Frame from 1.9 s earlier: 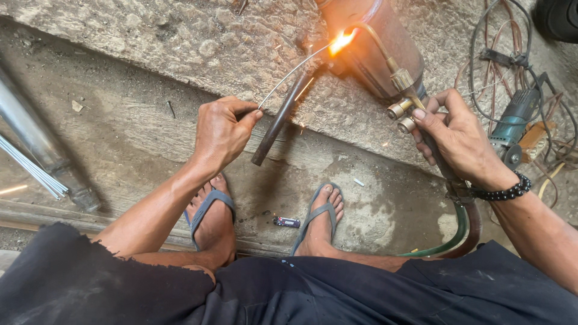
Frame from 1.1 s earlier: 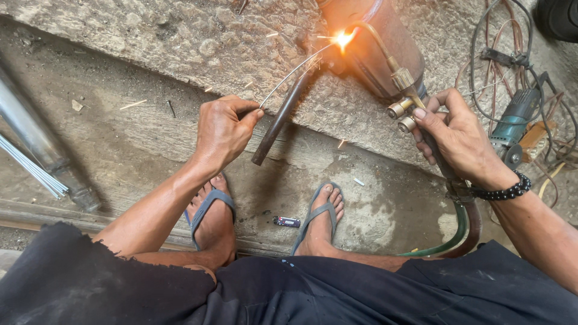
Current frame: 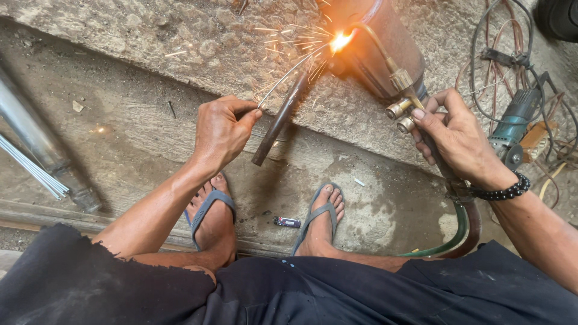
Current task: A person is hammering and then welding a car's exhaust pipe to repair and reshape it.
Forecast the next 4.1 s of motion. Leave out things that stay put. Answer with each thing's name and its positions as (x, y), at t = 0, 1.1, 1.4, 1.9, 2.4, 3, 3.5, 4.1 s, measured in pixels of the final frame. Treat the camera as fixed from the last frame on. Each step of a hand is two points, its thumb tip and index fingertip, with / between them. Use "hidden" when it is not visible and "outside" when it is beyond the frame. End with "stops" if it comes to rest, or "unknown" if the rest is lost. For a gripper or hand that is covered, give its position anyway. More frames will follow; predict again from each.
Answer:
gas welding torch: (415, 101) (434, 133) (410, 165) (352, 166) (353, 160) stops
thin filler wire: (288, 74) (216, 45) (198, 50) (208, 47) stops
welded exhaust pipe with hanger hook: (375, 46) (375, 46) (375, 46) (375, 46) (375, 46) (375, 46) outside outside
left hand: (259, 116)/(261, 114) (201, 104)/(200, 100) (186, 106)/(184, 100) (185, 114)/(182, 105) (176, 92)/(178, 90) outside outside outside
right hand: (416, 117)/(430, 120) (430, 157)/(416, 155) (390, 179)/(412, 184) (351, 184)/(353, 169) (358, 178)/(361, 161) (489, 156)/(485, 152) (458, 139)/(452, 133) (450, 160)/(448, 155)

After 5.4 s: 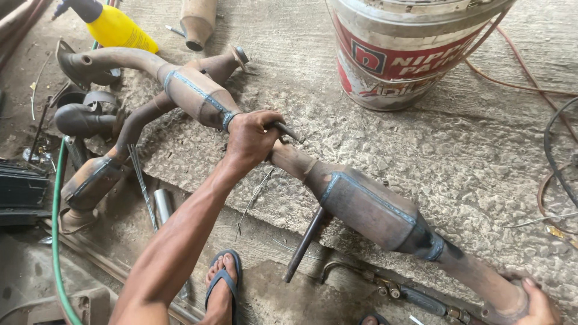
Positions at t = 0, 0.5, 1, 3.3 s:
welded exhaust pipe with hanger hook: (307, 170) (304, 145) (323, 92) (272, 23)
left hand: (281, 131)/(288, 128) (266, 81)/(272, 88) (283, 13)/(297, 15) (149, 1)/outside
right hand: (533, 286)/(526, 283) (530, 311)/(513, 302) (503, 307)/(481, 297) (369, 118)/(378, 120)

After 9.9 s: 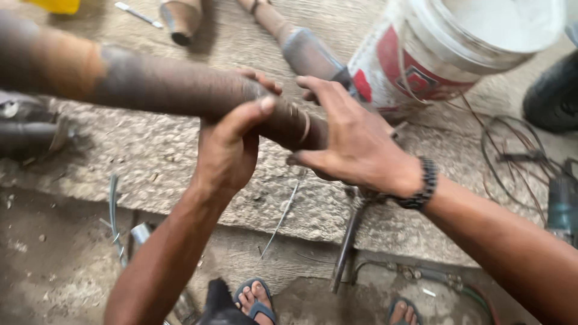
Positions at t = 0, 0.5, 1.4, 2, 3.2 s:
bent rusty exhaust pipe with cut-open chamber: (235, 97) (492, 55) (528, 90) (384, 86) (365, 92)
left hand: (273, 110)/(255, 83) outside/(519, 36) (562, 63)/(529, 55) (399, 74)/(369, 73) (360, 83)/(332, 69)
right hand: (291, 167)/(300, 86) (432, 108)/(461, 77) (554, 235)/(480, 151) (415, 233)/(399, 201) (421, 152)/(393, 159)

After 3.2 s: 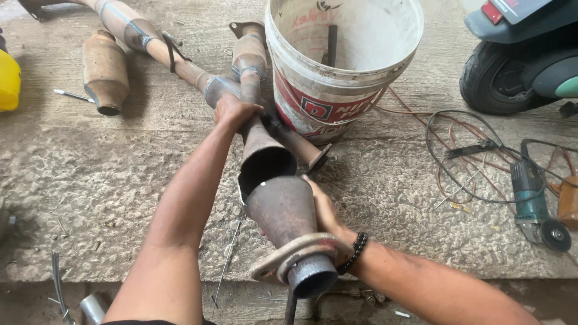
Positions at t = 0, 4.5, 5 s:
bent rusty exhaust pipe with cut-open chamber: (255, 131) (296, 133) (300, 115)
left hand: (262, 119)/(237, 110) (353, 261)/(364, 200) (133, 273)/(114, 229)
right hand: (295, 185)/(285, 192) (383, 189)/(385, 192) outside

